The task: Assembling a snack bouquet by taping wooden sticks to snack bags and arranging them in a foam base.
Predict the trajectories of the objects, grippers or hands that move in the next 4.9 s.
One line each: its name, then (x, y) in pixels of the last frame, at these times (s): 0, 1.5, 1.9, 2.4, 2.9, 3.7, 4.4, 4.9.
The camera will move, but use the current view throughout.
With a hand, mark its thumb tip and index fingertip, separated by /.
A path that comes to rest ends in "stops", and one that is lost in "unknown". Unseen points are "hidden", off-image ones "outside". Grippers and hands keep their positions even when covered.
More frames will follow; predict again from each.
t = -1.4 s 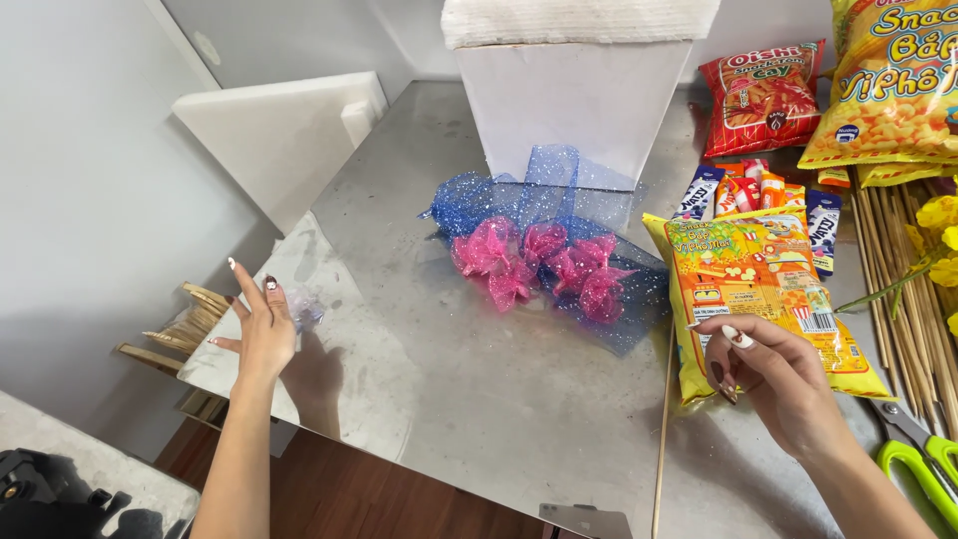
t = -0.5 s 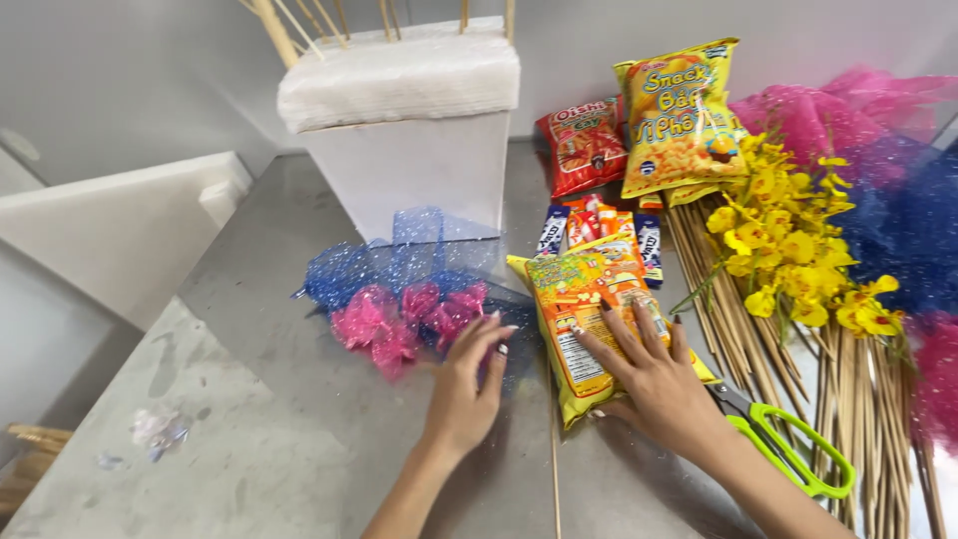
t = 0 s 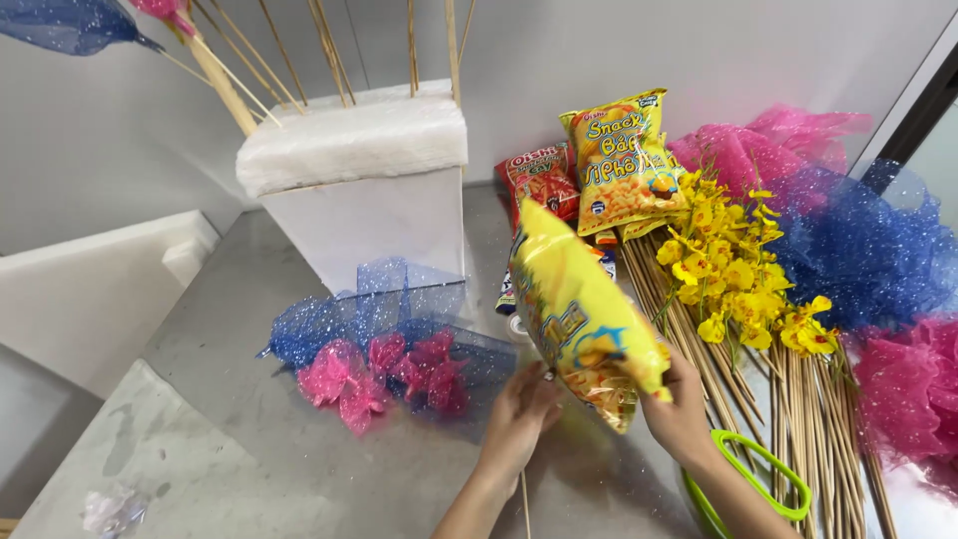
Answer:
yellow snack bag: (581, 314) (510, 182) (503, 194) stops
thin wooden skewer: (525, 502) (525, 502) (525, 502) (525, 452) (741, 482) (854, 466) hidden hidden
left hand: (557, 381)/(544, 362) (503, 213)/(494, 220) (522, 296)/(520, 297) (511, 427)/(513, 425) (687, 365)/(686, 393) (674, 373)/(670, 423) (576, 330)/(611, 336) (536, 352)/(565, 348)
right hand: (623, 369)/(626, 334) (623, 342)/(611, 320) (611, 348)/(595, 325) (615, 360)/(595, 350) (697, 476)/(691, 493) (828, 456)/(832, 402) (629, 315)/(595, 281) (483, 324)/(452, 297)

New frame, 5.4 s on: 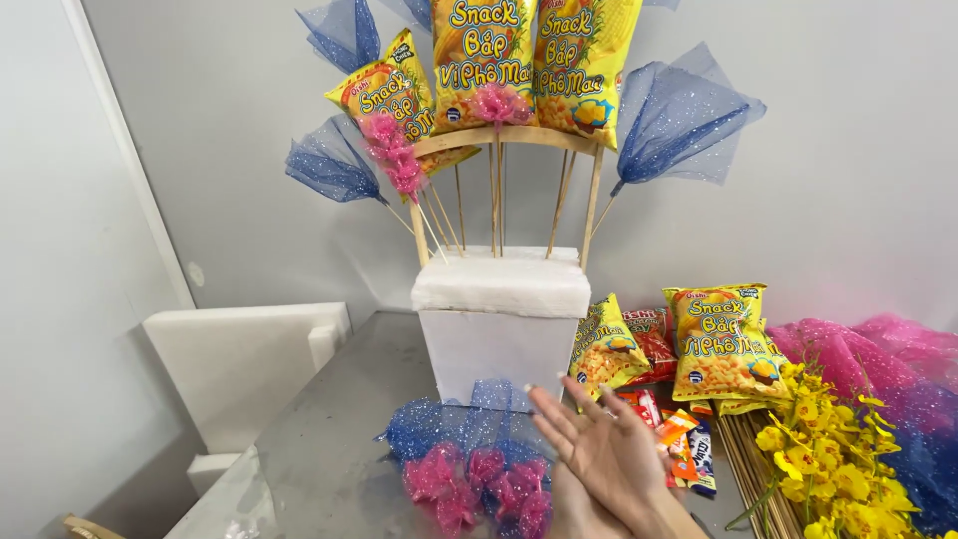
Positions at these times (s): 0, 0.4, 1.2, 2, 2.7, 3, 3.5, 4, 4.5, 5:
long wooden stick: (497, 195) (497, 195) (497, 204) (492, 197) (481, 182) (476, 174) (443, 116) (468, 207) (577, 389) (643, 514)
pink tulle flower: (497, 105) (497, 105) (496, 106) (484, 99) (453, 60) (445, 50) outside (421, 16) (526, 199) (595, 311)
right hand: (601, 393)/(564, 380) (609, 407)/(588, 403) (514, 293)/(519, 267) (512, 302)/(514, 275) (509, 305)/(512, 277) (507, 306)/(512, 278) (509, 302)/(513, 273) (520, 282)/(523, 274) (555, 306)/(530, 316) (625, 434)/(597, 427)

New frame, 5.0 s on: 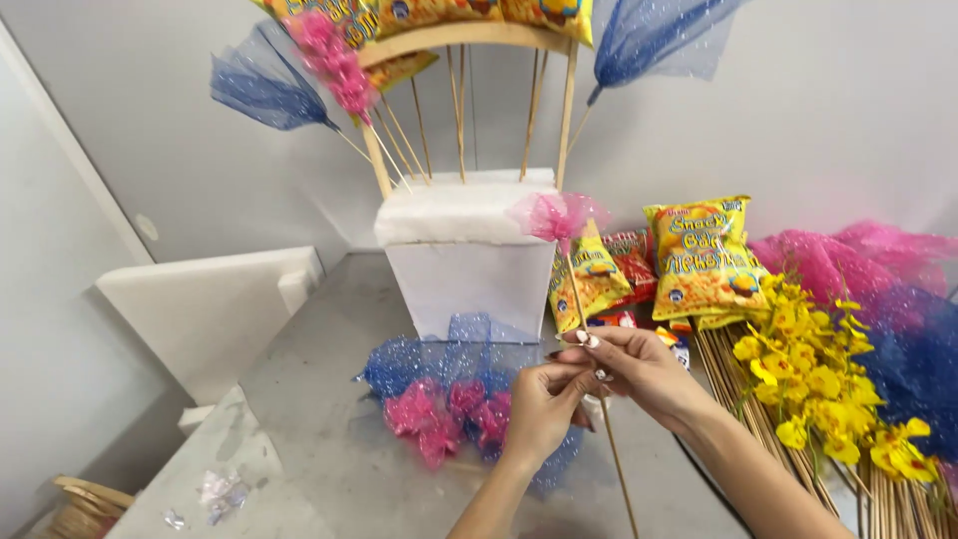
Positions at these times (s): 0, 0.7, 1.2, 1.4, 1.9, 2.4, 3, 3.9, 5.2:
long wooden stick: (605, 407) (628, 441) (646, 469) (669, 475) (722, 504) (677, 483) (720, 474) (759, 444) hidden
pink tulle flower: (558, 216) (560, 293) (484, 355) (468, 384) (467, 404) (467, 404) (467, 404) (467, 404) hidden
pink tulle flower cluster: (332, 64) (332, 64) (332, 64) (332, 64) (332, 64) (332, 64) (332, 64) (332, 64) (352, 72)
left hand: (596, 370)/(601, 379) (575, 321)/(585, 322) (480, 374)/(491, 383) (466, 401)/(464, 405) (625, 493)/(633, 488) (692, 506)/(687, 526) (726, 461)/(730, 483) (761, 417)/(733, 428) (421, 244)/(421, 213)
right hand: (592, 338)/(565, 336) (614, 415)/(593, 425) (627, 434)/(615, 454) (639, 429)/(641, 460) (704, 426)/(691, 444) (717, 410)/(719, 396) (753, 419)/(752, 401) (798, 398)/(804, 399) (415, 192)/(416, 185)

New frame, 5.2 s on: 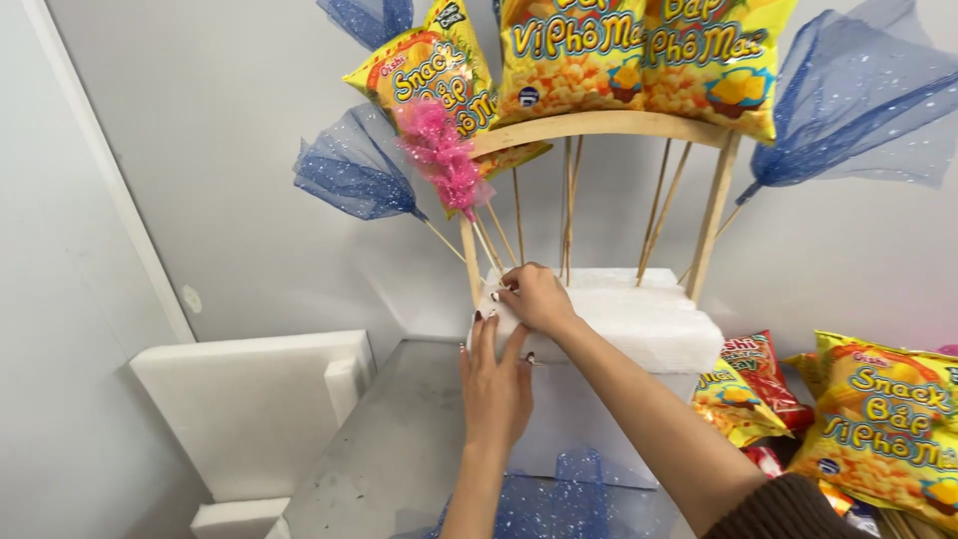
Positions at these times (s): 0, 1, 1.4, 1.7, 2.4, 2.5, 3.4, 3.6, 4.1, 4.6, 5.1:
pink tulle flower cluster: (442, 156) (562, 222) (818, 409) outside outside outside outside outside outside outside outside
pale wooden skewer: (489, 258) (611, 398) outside outside outside outside outside outside outside outside outside
left hand: (524, 365)/(526, 326) (575, 392)/(578, 364) outside/(791, 534) outside outside outside outside outside/(550, 515) outside outside outside/(522, 519)
right hand: (505, 290)/(505, 281) (622, 448)/(613, 453) outside outside outside outside outside outside outside outside outside

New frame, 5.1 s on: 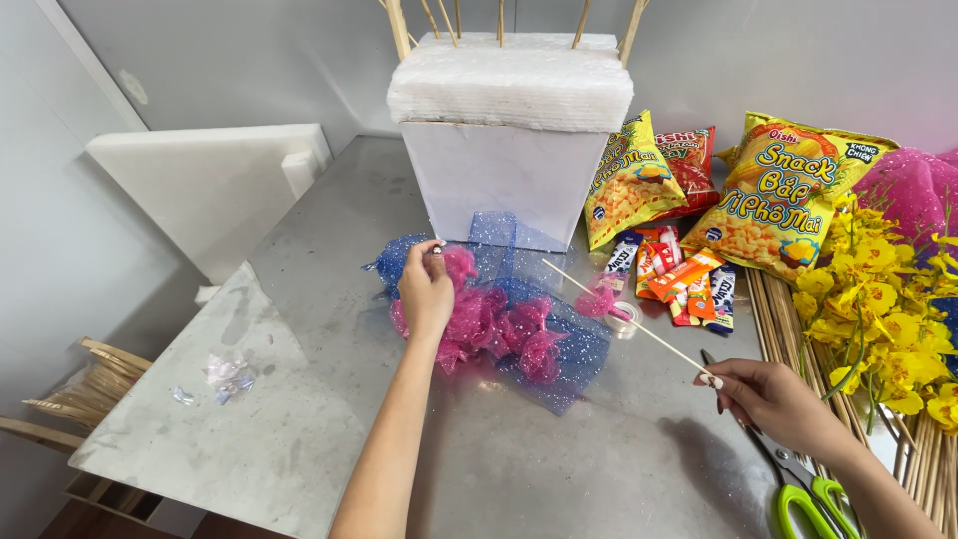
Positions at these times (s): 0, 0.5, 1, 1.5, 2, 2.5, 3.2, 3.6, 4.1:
pink tulle flower cluster: (597, 301) (553, 299) (485, 256) (484, 284) (461, 312) stops
pale wooden skewer: (630, 320) (588, 320) (586, 330) (766, 343) outside outside hidden hidden hidden
left hand: (435, 256)/(438, 244) (520, 286)/(479, 221) (514, 274)/(511, 273) (475, 275)/(459, 267) (645, 326)/(647, 330) (657, 338)/(661, 340) (548, 215)/(549, 225) (588, 65)/(588, 41) (601, 66)/(596, 49)
right hand: (720, 380)/(697, 388) (681, 373)/(657, 380) (661, 384)/(646, 396) (773, 454)/(760, 443) outside outside (738, 256)/(739, 286) (678, 30)/(674, 34) (642, 10)/(638, 7)

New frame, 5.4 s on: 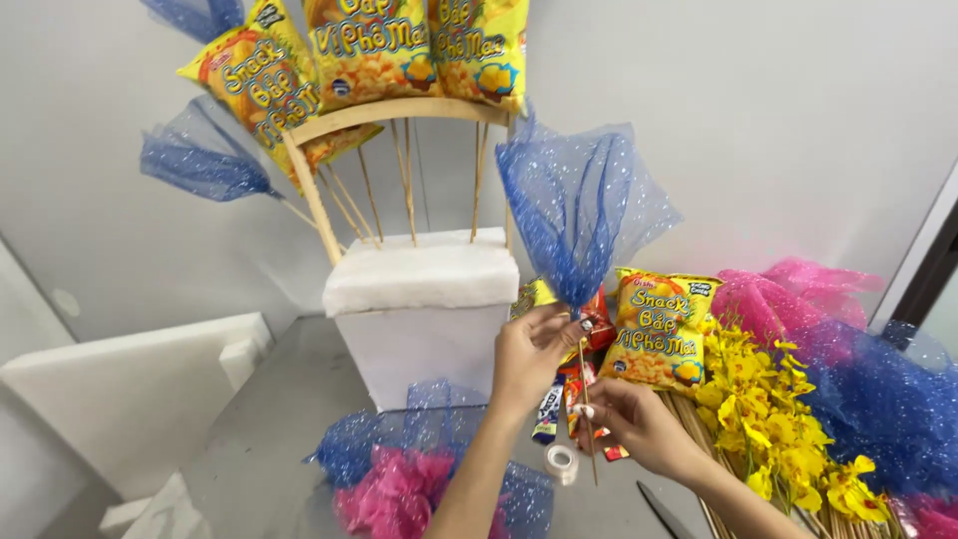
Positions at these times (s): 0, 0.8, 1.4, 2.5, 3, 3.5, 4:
blue glitter tulle cone: (581, 210) (261, 330) (295, 467) (287, 466) (287, 466) hidden hidden
short wooden skewer: (587, 404) (558, 533) outside hidden hidden hidden hidden
left hand: (585, 326)/(571, 309) (320, 412)/(335, 408) (275, 454)/(259, 494) (409, 411)/(409, 415) (289, 284)/(295, 284) (315, 234)/(312, 234) (314, 229)/(319, 225)
right hand: (588, 405)/(586, 414) outside outside (708, 469)/(704, 472) (407, 276)/(399, 269) (362, 272)/(362, 263) (366, 272)/(364, 263)

